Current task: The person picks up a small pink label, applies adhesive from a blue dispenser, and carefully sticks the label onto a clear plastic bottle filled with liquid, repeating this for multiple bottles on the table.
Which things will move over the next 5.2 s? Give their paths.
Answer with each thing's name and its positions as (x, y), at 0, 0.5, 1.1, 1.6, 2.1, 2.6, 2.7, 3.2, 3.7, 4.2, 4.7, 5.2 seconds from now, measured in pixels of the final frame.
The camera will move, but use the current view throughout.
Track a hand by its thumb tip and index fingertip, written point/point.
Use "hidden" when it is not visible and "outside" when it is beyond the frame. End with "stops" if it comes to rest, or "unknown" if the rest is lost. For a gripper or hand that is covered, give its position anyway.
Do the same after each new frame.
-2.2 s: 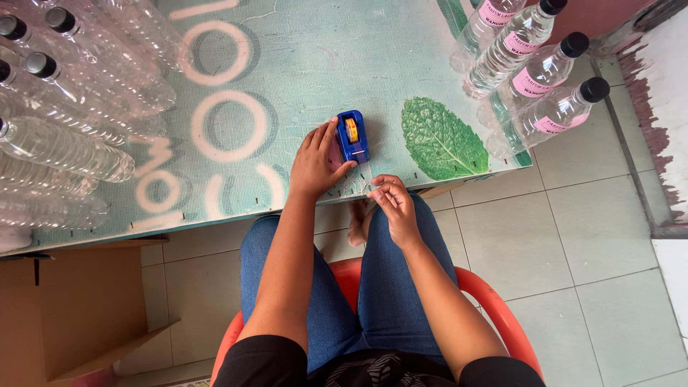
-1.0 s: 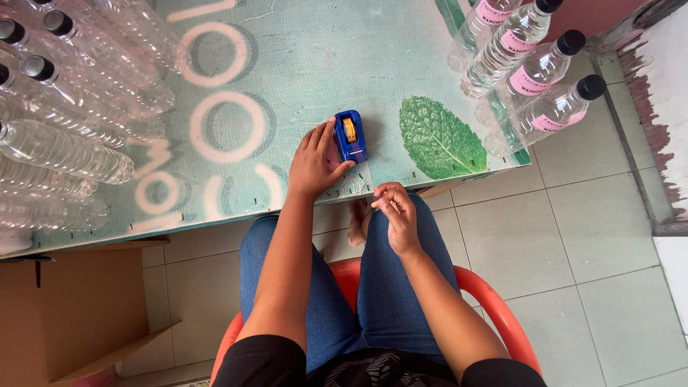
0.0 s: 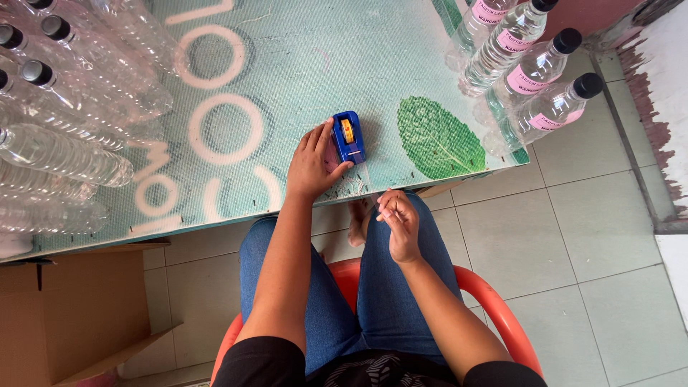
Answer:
strip of clear tape: (367, 186) (366, 198) (366, 195) (368, 193) (368, 192) (368, 192) (368, 192) (368, 193) (368, 193) (368, 192) (368, 193) (339, 197)
left hand: (353, 162)/(331, 118) (323, 143)/(311, 105) (359, 165)/(355, 169) (359, 158)/(359, 162) (357, 157)/(357, 161) (358, 159)/(358, 162) (358, 160)/(358, 163) (358, 159)/(359, 161) (354, 158)/(361, 160) (355, 160)/(360, 159) (356, 162)/(362, 162) (323, 166)/(326, 163)
right hand: (384, 208)/(383, 223) (375, 223)/(371, 230) (376, 221)/(375, 229) (377, 221)/(376, 229) (378, 220)/(375, 229) (377, 221)/(375, 229) (377, 220)/(374, 229) (378, 222)/(375, 229) (378, 222)/(374, 230) (378, 222)/(375, 229) (378, 223)/(375, 230) (352, 235)/(349, 231)

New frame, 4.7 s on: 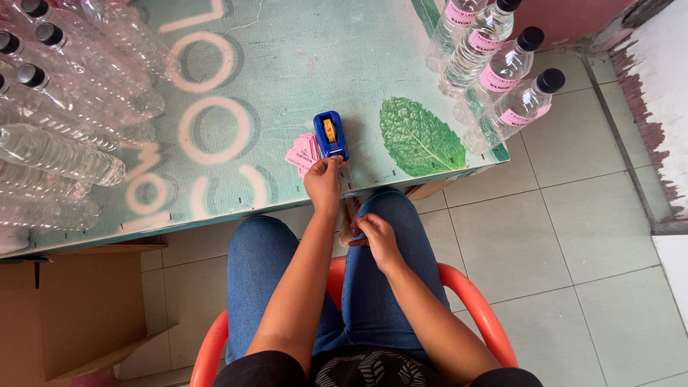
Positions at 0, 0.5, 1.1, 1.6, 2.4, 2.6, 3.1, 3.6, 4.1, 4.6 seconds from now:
small pink label: (301, 158) (301, 158) (301, 158) (301, 158) (301, 158) (301, 158) (298, 160) (293, 166) (282, 167) (275, 174)
strip of clear tape: (347, 190) (316, 192) (264, 186) (263, 182) (233, 176) (230, 176) (236, 178) (241, 181) (247, 183) (248, 185)
left hand: (335, 160)/(341, 160) (296, 162)/(300, 158) (242, 162)/(236, 151) (244, 166)/(233, 149) (228, 159)/(215, 141) (228, 158)/(215, 142) (234, 161)/(224, 146) (237, 164)/(229, 149) (246, 168)/(238, 152) (243, 165)/(234, 148)
right hand: (357, 220)/(354, 226) (331, 230)/(328, 227) (284, 218)/(284, 205) (281, 216)/(285, 190) (292, 171)/(292, 155) (295, 168)/(293, 150) (297, 167)/(298, 160) (293, 166)/(291, 164) (281, 168)/(278, 162) (274, 175)/(269, 167)

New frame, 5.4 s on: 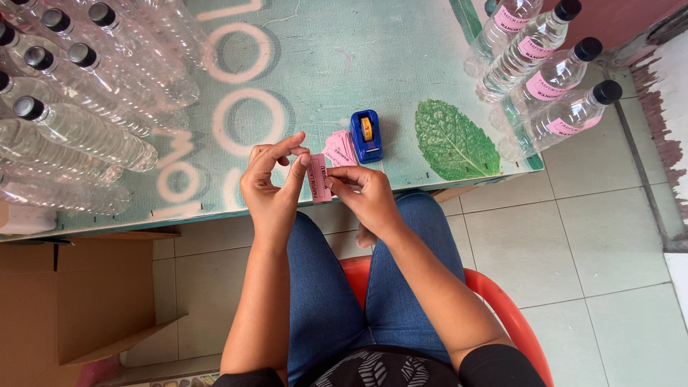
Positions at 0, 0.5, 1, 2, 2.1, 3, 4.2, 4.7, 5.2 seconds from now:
small pink label: (318, 177) (318, 184) (324, 190) (354, 210) (358, 211) (373, 209) (390, 197) (389, 199) (380, 204)
strip of clear tape: (316, 183) (317, 188) (323, 194) (353, 214) (356, 214) (368, 213) (387, 194) (385, 197) (376, 201)
left hand: (310, 154)/(301, 136) (311, 154)/(299, 133) (315, 164)/(302, 133) (314, 189)/(330, 150) (320, 191)/(334, 151) (330, 189)/(350, 146) (374, 204)/(368, 200) (370, 202)/(362, 183) (371, 195)/(373, 198)
right hand: (328, 180)/(322, 171) (328, 190)/(323, 178) (318, 205)/(321, 184) (347, 222)/(346, 205) (350, 220)/(348, 205) (360, 215)/(360, 205) (388, 188)/(386, 189) (397, 182)/(394, 183) (393, 194)/(384, 193)

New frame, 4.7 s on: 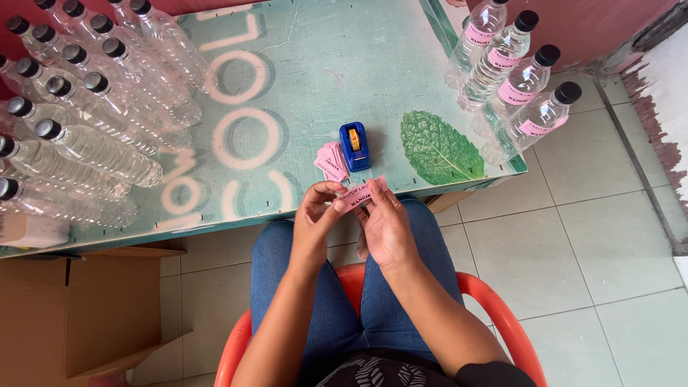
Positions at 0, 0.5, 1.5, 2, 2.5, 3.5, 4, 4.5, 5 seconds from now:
small pink label: (360, 195) (352, 199) (352, 202) (345, 203) (339, 201) (337, 202) (311, 198) (213, 180) (168, 193)
strip of clear tape: (360, 195) (352, 199) (352, 201) (345, 202) (339, 201) (337, 202) (311, 198) (213, 180) (168, 193)
left hand: (346, 200)/(340, 184) (347, 194)/(350, 197) (333, 199)/(338, 206) (332, 200)/(332, 201) (325, 201)/(321, 198) (322, 203)/(308, 193) (294, 201)/(273, 191) (197, 201)/(186, 191) (91, 198)/(26, 236)
right hand: (369, 180)/(367, 182) (366, 191)/(358, 190) (352, 200)/(347, 192) (358, 192)/(349, 189) (357, 191)/(352, 195) (347, 194)/(335, 194) (313, 197)/(310, 196) (217, 170)/(225, 175) (168, 188)/(172, 191)

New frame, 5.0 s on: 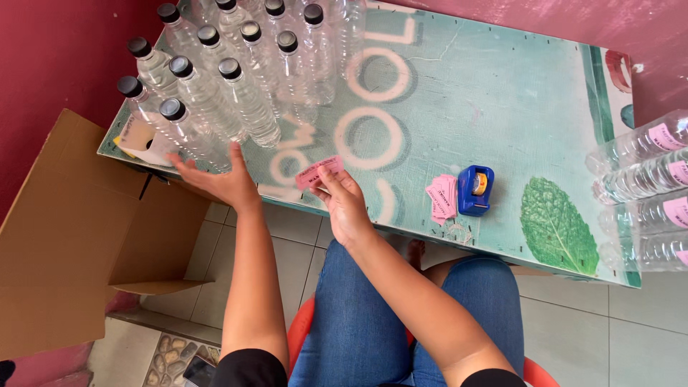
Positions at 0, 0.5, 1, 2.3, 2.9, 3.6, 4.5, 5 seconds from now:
clear plastic bottle with black cap: (197, 138) (199, 144) (354, 158) (425, 187) stops
small pink label: (319, 172) (321, 180) (401, 194) (453, 208) (446, 215) (435, 208) (433, 205) (429, 203)
strip of clear tape: (319, 172) (321, 180) (401, 194) (453, 208) (446, 215) (435, 208) (432, 205) (429, 203)
left hand: (236, 142)/(173, 154) (233, 151)/(189, 159) (382, 188)/(346, 163) (430, 221)/(389, 171) (403, 207)/(401, 210) (403, 182)/(402, 182) (400, 175)/(399, 175) (401, 174)/(400, 174)
right hand: (323, 168)/(322, 171) (323, 176)/(324, 179) (404, 191)/(403, 183) (458, 208)/(461, 191) (447, 215)/(453, 198) (433, 213)/(447, 194) (432, 207)/(450, 188) (429, 206)/(444, 189)

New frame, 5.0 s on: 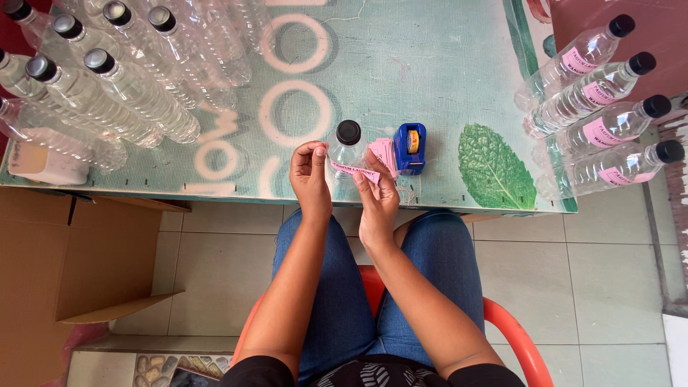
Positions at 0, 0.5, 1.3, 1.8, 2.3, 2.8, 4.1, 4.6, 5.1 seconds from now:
left hand: (320, 148)/(319, 147) (319, 144)/(305, 126) (327, 150)/(327, 136) (344, 163)/(327, 137) (359, 172)/(328, 130) (358, 173)/(326, 133) (357, 179)/(330, 137) (356, 182)/(333, 136) (348, 180)/(331, 137)
right hand: (354, 175)/(368, 155) (355, 174)/(367, 156) (360, 169)/(370, 150) (357, 166)/(367, 149) (358, 164)/(367, 152) (357, 164)/(365, 154) (363, 159)/(368, 152) stops

